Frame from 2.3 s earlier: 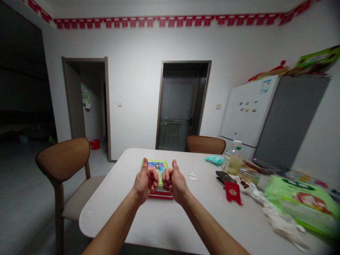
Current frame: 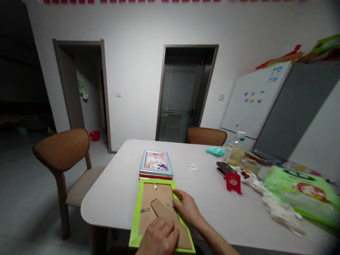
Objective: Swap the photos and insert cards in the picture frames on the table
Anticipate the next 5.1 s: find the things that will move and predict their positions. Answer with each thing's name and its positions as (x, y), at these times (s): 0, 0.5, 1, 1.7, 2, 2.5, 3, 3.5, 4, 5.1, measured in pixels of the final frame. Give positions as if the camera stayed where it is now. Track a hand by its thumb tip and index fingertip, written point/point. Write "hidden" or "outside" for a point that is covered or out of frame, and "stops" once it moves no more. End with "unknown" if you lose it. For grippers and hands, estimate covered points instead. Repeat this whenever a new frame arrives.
left hand: (177, 245)/(178, 232) (160, 254)/(156, 214) (153, 253)/(152, 222) outside/(152, 222) (153, 254)/(152, 222) (152, 251)/(153, 216) (152, 249)/(153, 213) (153, 248)/(152, 226) (153, 249)/(150, 229) (154, 246)/(153, 231)
right hand: (176, 199)/(172, 190) (174, 200)/(170, 199) (164, 190)/(161, 188) (155, 183)/(153, 186) (153, 184)/(151, 186) (147, 200)/(146, 202) (153, 208)/(149, 205) (149, 207)/(144, 206) (154, 207)/(150, 207) (156, 209)/(154, 203)

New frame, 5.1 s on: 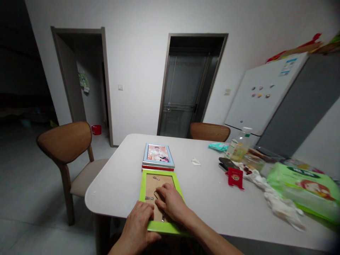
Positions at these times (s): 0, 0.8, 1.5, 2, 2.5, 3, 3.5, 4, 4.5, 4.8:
lime green picture frame: (162, 198) (162, 199) (163, 199) (162, 199) (166, 208) (165, 200) (166, 197) (166, 194) (168, 199) (168, 200)
brown backing board with stand: (161, 198) (162, 199) (165, 200) (163, 197) (159, 189) (122, 195) (119, 194) stops
photo of woman in gown with cream insert card: hidden hidden hidden hidden hidden (164, 198) (165, 195) (158, 181) (140, 196) (141, 196)
left hand: (155, 235)/(154, 221) (154, 234)/(153, 222) (154, 234)/(153, 222) (156, 237)/(155, 206) (145, 189)/(143, 181) (111, 194)/(111, 187) (148, 211)/(149, 193) (155, 203)/(163, 185) (125, 204)/(124, 191) (126, 206)/(126, 194)
right hand: (157, 201)/(156, 196) (155, 199)/(151, 196) (162, 213)/(159, 206) (166, 205)/(159, 192) (164, 191)/(160, 182) (180, 198)/(179, 187) (181, 191)/(182, 176) (176, 186)/(180, 173) (184, 192)/(183, 182) (185, 193)/(183, 185)

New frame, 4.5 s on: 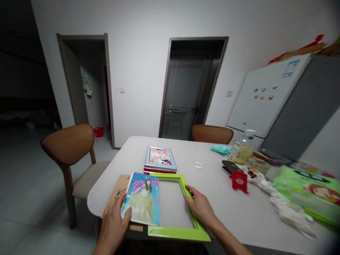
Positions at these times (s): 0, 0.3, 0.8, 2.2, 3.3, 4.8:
brown backing board with stand: (120, 196) (120, 196) (120, 196) (120, 196) (125, 198) (168, 203)
photo of woman in gown with cream insert card: (142, 199) (144, 200) (144, 197) (171, 201) (163, 202) hidden
left hand: (127, 207)/(127, 195) (129, 210)/(129, 197) (140, 219)/(151, 205) (158, 226)/(158, 207) (131, 230)/(135, 204) (165, 226)/(167, 210)
right hand: (188, 196)/(186, 186) (188, 197)/(186, 189) (187, 198)/(184, 189) (181, 190)/(173, 183) (163, 197)/(162, 190) (184, 221)/(173, 210)

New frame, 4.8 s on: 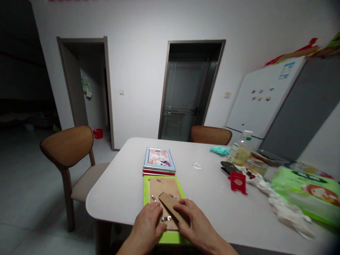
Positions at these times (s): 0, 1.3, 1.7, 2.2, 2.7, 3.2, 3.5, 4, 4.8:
left hand: (163, 228)/(165, 212) (155, 249)/(156, 220) (154, 250)/(156, 220) (154, 250)/(155, 220) (153, 249)/(156, 220) (154, 250)/(156, 220) (153, 251)/(155, 220) (155, 249)/(157, 221) (155, 248)/(157, 224)
right hand: (183, 223)/(171, 212) (170, 203)/(163, 200) (168, 203)/(167, 206) (172, 203)/(169, 205) (168, 202)/(165, 202) (166, 198)/(164, 202) (166, 195)/(165, 197) (167, 194)/(165, 197) (170, 196)/(167, 194)

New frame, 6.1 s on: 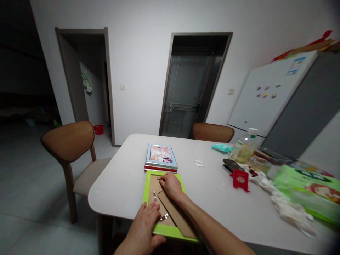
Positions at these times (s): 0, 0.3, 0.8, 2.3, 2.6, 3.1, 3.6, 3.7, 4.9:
left hand: (162, 243)/(162, 218) (161, 242)/(163, 215) (161, 241)/(163, 214) (159, 237)/(161, 227) (159, 237)/(162, 226) (160, 236)/(163, 220) (159, 238)/(163, 222) (157, 237)/(162, 221) (146, 236)/(160, 223)
right hand: (161, 180)/(161, 183) (159, 178)/(161, 179) (162, 176)/(162, 179) (155, 198)/(152, 201) (159, 197)/(155, 197) (165, 214)/(161, 215) (173, 225)/(165, 228) (174, 221)/(164, 218) (178, 214)/(173, 201)

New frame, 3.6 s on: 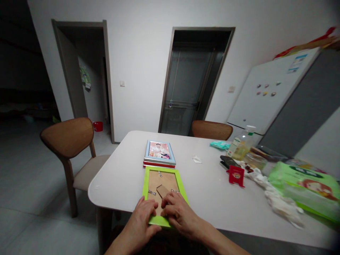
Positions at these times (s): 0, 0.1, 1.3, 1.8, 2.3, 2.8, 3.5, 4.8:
lime green picture frame: (164, 195) (164, 195) (165, 194) (173, 190) (184, 197) (184, 201) (215, 197) (215, 184)
photo of woman in gown with cream insert card: hidden hidden hidden hidden (182, 199) (183, 201) (214, 196) (214, 183)
left hand: (156, 229)/(160, 214) (154, 229)/(159, 213) (144, 227)/(157, 215) (163, 200)/(175, 178) (185, 193)/(181, 169) (187, 244)/(179, 200) (206, 235)/(199, 199) (160, 177)/(155, 169)
right hand: (169, 217)/(162, 220) (171, 213)/(161, 211) (175, 207)/(170, 195) (175, 191)/(170, 181) unknown

